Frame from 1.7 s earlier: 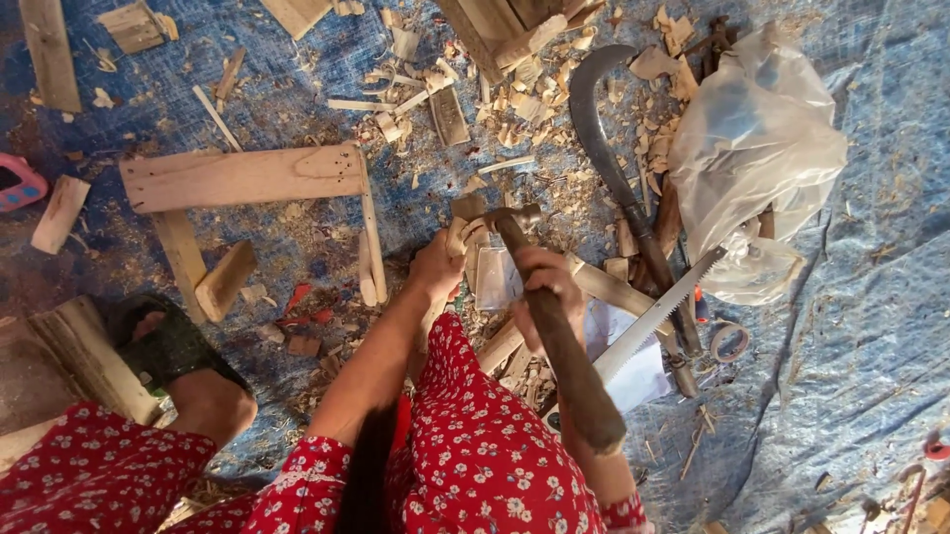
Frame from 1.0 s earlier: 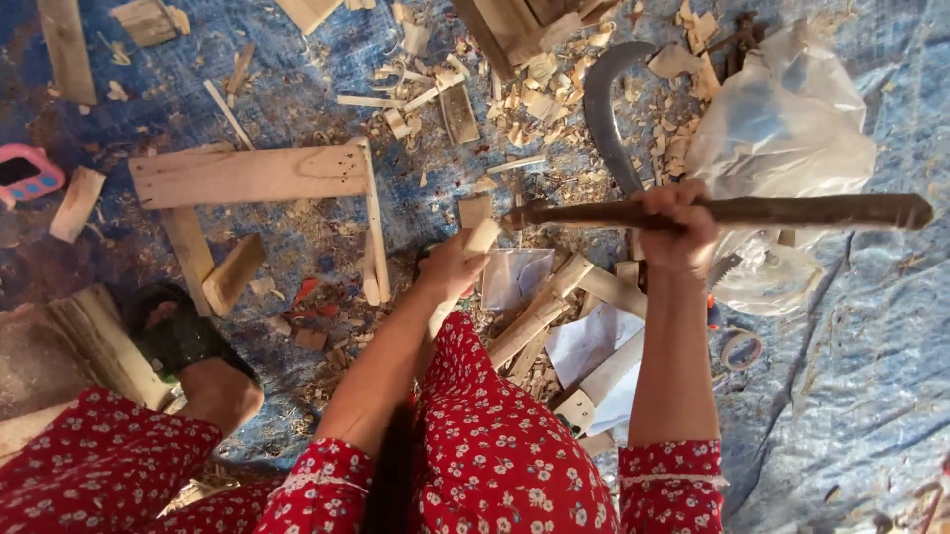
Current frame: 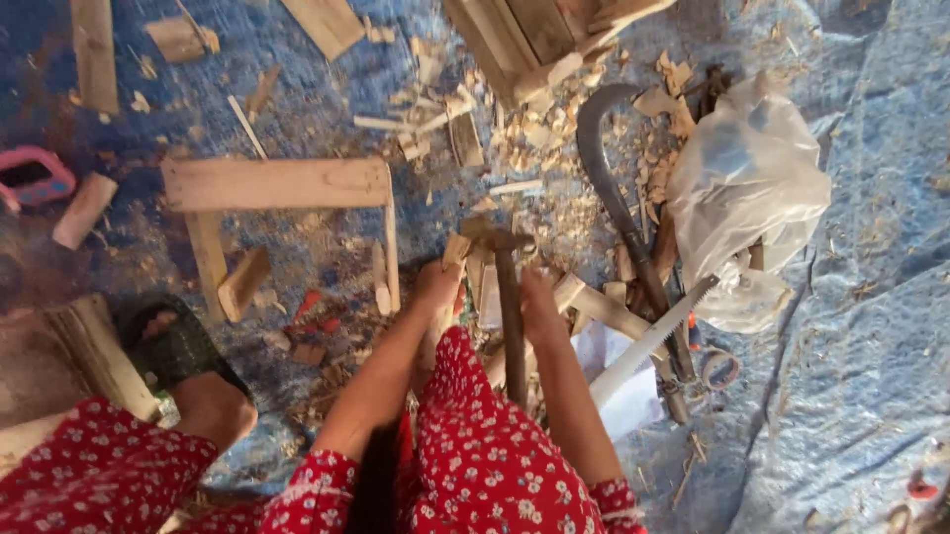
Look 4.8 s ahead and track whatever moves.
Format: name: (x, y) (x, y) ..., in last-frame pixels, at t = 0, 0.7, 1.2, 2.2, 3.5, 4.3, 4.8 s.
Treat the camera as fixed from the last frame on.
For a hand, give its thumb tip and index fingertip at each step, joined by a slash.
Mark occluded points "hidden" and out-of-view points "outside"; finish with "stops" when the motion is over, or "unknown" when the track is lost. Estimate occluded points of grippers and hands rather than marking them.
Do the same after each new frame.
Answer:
claw hammer with wooden handle: (511, 304) (526, 300) (521, 308) (535, 253) stops
narrow wooden plank: (444, 297) (446, 301) (444, 308) (497, 314) (306, 224) (304, 218) (301, 217)
left hand: (456, 269)/(463, 283) (463, 280)/(461, 285) (462, 267)/(468, 274) (514, 329)/(515, 301) (195, 234)/(180, 222) (196, 241)/(178, 220) (197, 240)/(160, 207)
right hand: (528, 278)/(522, 274) (498, 294)/(515, 260) (504, 318)/(524, 285) (541, 311)/(533, 273) (391, 225)/(402, 188) (379, 221)/(392, 172) (379, 232)/(393, 175)

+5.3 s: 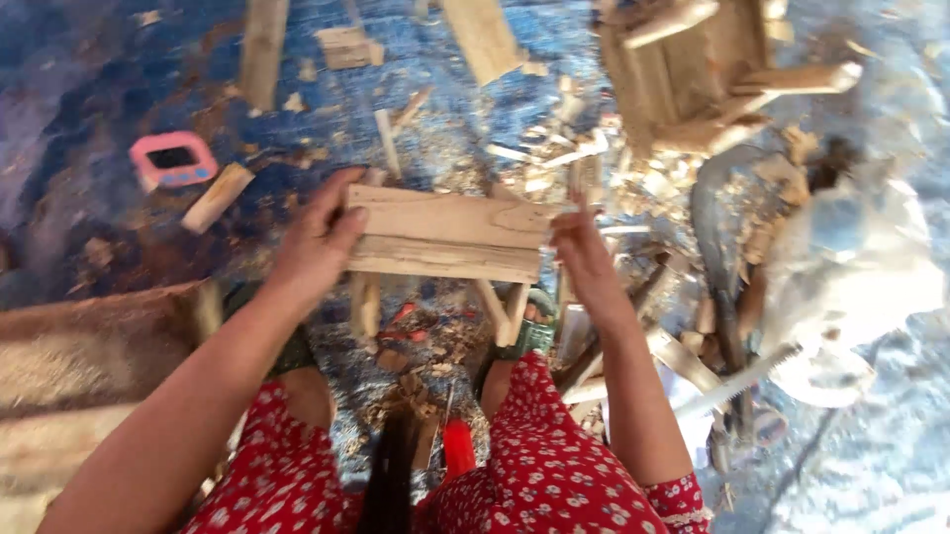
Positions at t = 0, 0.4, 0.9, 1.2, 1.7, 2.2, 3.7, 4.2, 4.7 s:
claw hammer with wooden handle: (629, 316) (607, 317) (684, 361) (587, 315) (599, 309) (517, 313) (602, 390) stops
narrow wooden plank: (442, 258) (446, 243) (426, 259) (434, 260) (434, 259) (409, 277) (459, 272) (459, 272) (448, 266)
left hand: (356, 214)/(349, 169) (391, 245)/(374, 178) (466, 290)/(492, 244) (469, 284)/(498, 244) (469, 283)/(502, 245) (370, 279)/(335, 218) (359, 232)/(330, 192) (314, 224)/(294, 188) (329, 262)/(326, 248)
right hand: (575, 233)/(588, 190) (608, 311)/(651, 294) (648, 372)/(668, 361) (560, 327)/(582, 305) (568, 330)/(600, 273) (510, 340)/(507, 264) (567, 244)/(570, 206) (550, 254)/(541, 230) (517, 281)/(536, 244)

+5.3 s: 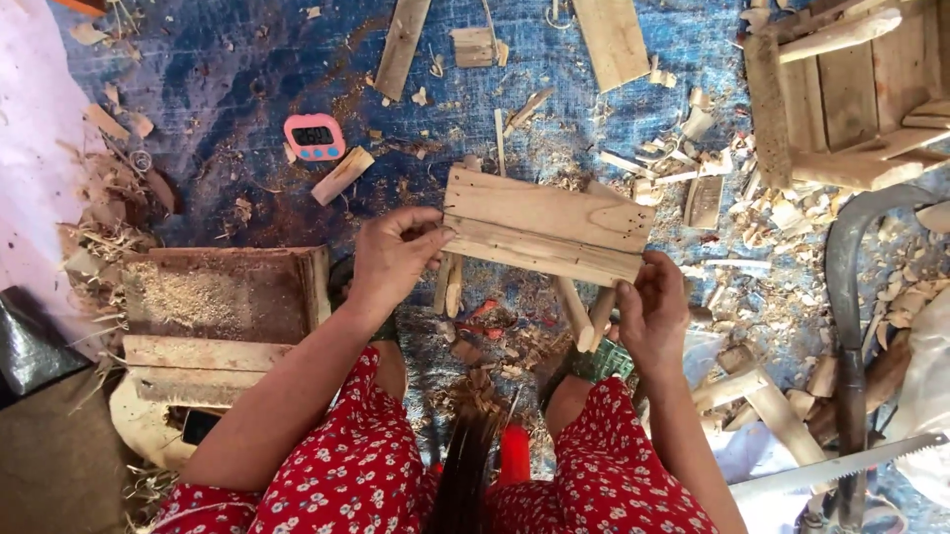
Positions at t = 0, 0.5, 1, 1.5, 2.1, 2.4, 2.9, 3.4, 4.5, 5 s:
narrow wooden plank: (540, 252) (532, 245) (529, 248) (540, 243) (542, 250) (532, 247) (527, 243) (529, 240) (522, 231) (512, 234)
left hand: (446, 233)/(436, 218) (443, 232)/(431, 207) (460, 260)/(432, 210) (450, 272)/(422, 206) (477, 300)/(439, 216) (458, 253)/(436, 204) (449, 243)/(439, 196) (447, 243)/(431, 194) (457, 283)/(423, 205) (456, 288)/(422, 207)
right hand: (622, 282)/(646, 251) (611, 279)/(635, 246) (600, 300)/(627, 257) (627, 322)/(644, 286) (617, 293)/(645, 253) (615, 289)/(643, 254) (606, 282)/(627, 251) (604, 275)/(628, 243) (500, 236)/(456, 183) (485, 233)/(454, 185)

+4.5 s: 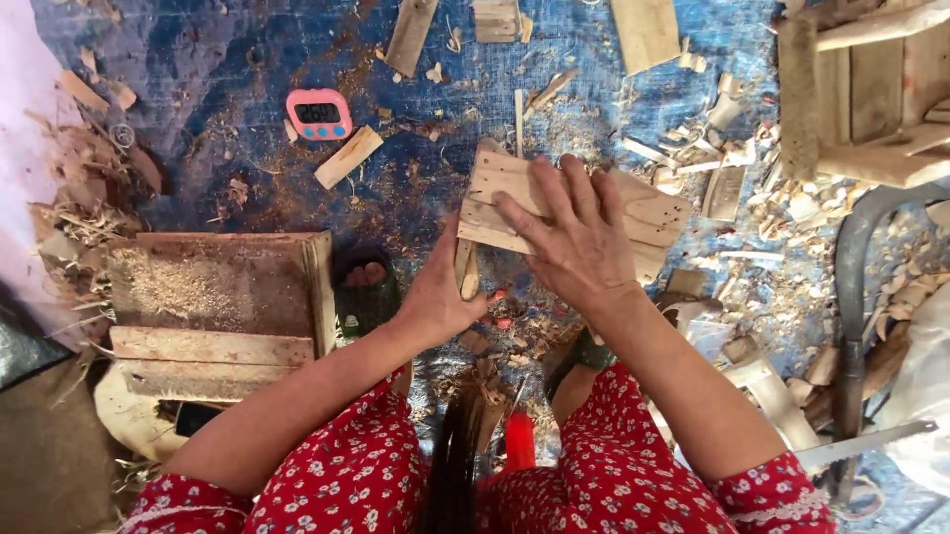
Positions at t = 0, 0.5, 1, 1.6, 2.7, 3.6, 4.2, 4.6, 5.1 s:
small metal nails: hidden hidden hidden hidden (760, 316) (597, 389) (526, 338) (531, 336) (476, 265)
left hand: (489, 292)/(454, 211) (487, 298)/(452, 213) (412, 295)/(390, 237) (390, 349)/(370, 339) (403, 368)/(389, 377) (589, 399)/(579, 382) (522, 362)/(523, 363) (533, 347)/(532, 352) (492, 260)/(493, 256)
right hand: (533, 245)/(495, 192) (520, 242)/(494, 194) (750, 422)/(775, 388) (782, 364)/(783, 349) (764, 330)/(763, 319) (610, 403)/(615, 405) (616, 381)/(619, 376) (538, 335)/(541, 336) (703, 282)/(715, 244)

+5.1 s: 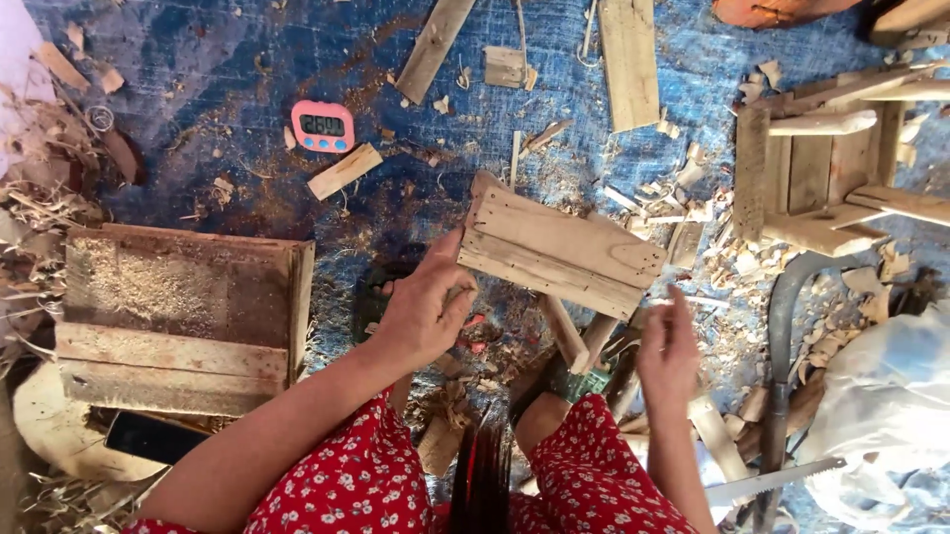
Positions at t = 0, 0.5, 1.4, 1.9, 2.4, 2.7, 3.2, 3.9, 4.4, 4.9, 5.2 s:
claw hammer with wooden handle: (625, 386) (625, 386) (625, 386) (628, 390) (630, 393) (631, 394) (707, 408) (655, 438) (571, 396) (556, 377) (554, 378)
small metal nails: (453, 291) (453, 287) (429, 269) (614, 402) (500, 298) (448, 252) (467, 252) (477, 265) (479, 266) (479, 263) (481, 257)
left hand: (470, 287)/(470, 283) (469, 283)/(468, 281) (426, 278)/(431, 267) (626, 407)/(626, 405) (488, 298)/(489, 298) (437, 248)/(446, 240) (461, 249)/(470, 249) (474, 271)/(475, 267) (479, 274)/(480, 265) (473, 265)/(479, 266) (476, 259)/(478, 262)
right hand: (657, 321)/(668, 287) (625, 316)/(633, 282) (627, 408)/(651, 384) (651, 410)/(664, 412) (709, 402)/(730, 367) (625, 395)/(664, 370) (687, 408)/(699, 404) (644, 428)/(661, 390) (547, 389)/(547, 379) (538, 361)/(536, 349) (534, 357)/(530, 363)

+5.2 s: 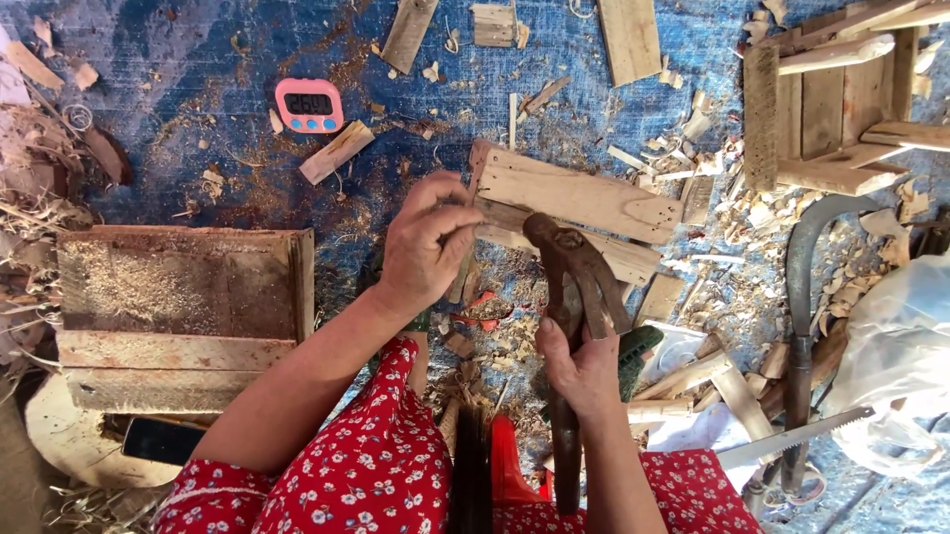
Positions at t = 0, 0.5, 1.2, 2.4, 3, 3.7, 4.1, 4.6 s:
claw hammer with wooden handle: (566, 334) (666, 357) (643, 333) (641, 324) (641, 324) (649, 327) (628, 329) (620, 329)
small metal nails: (484, 217) (493, 195) (478, 213) (476, 211) (490, 188) stops
left hand: (479, 219)/(481, 222) (486, 216)/(494, 214) (473, 224)/(483, 217) (472, 217)/(476, 218) (486, 194)/(493, 196) (489, 198)/(490, 200) stops
right hand: (543, 315)/(539, 322) (707, 315)/(722, 313) (682, 285)/(693, 282) (665, 275)/(674, 258) (663, 276)/(674, 264) (686, 283)/(696, 276) (621, 300)/(627, 300) (608, 306)/(610, 312)

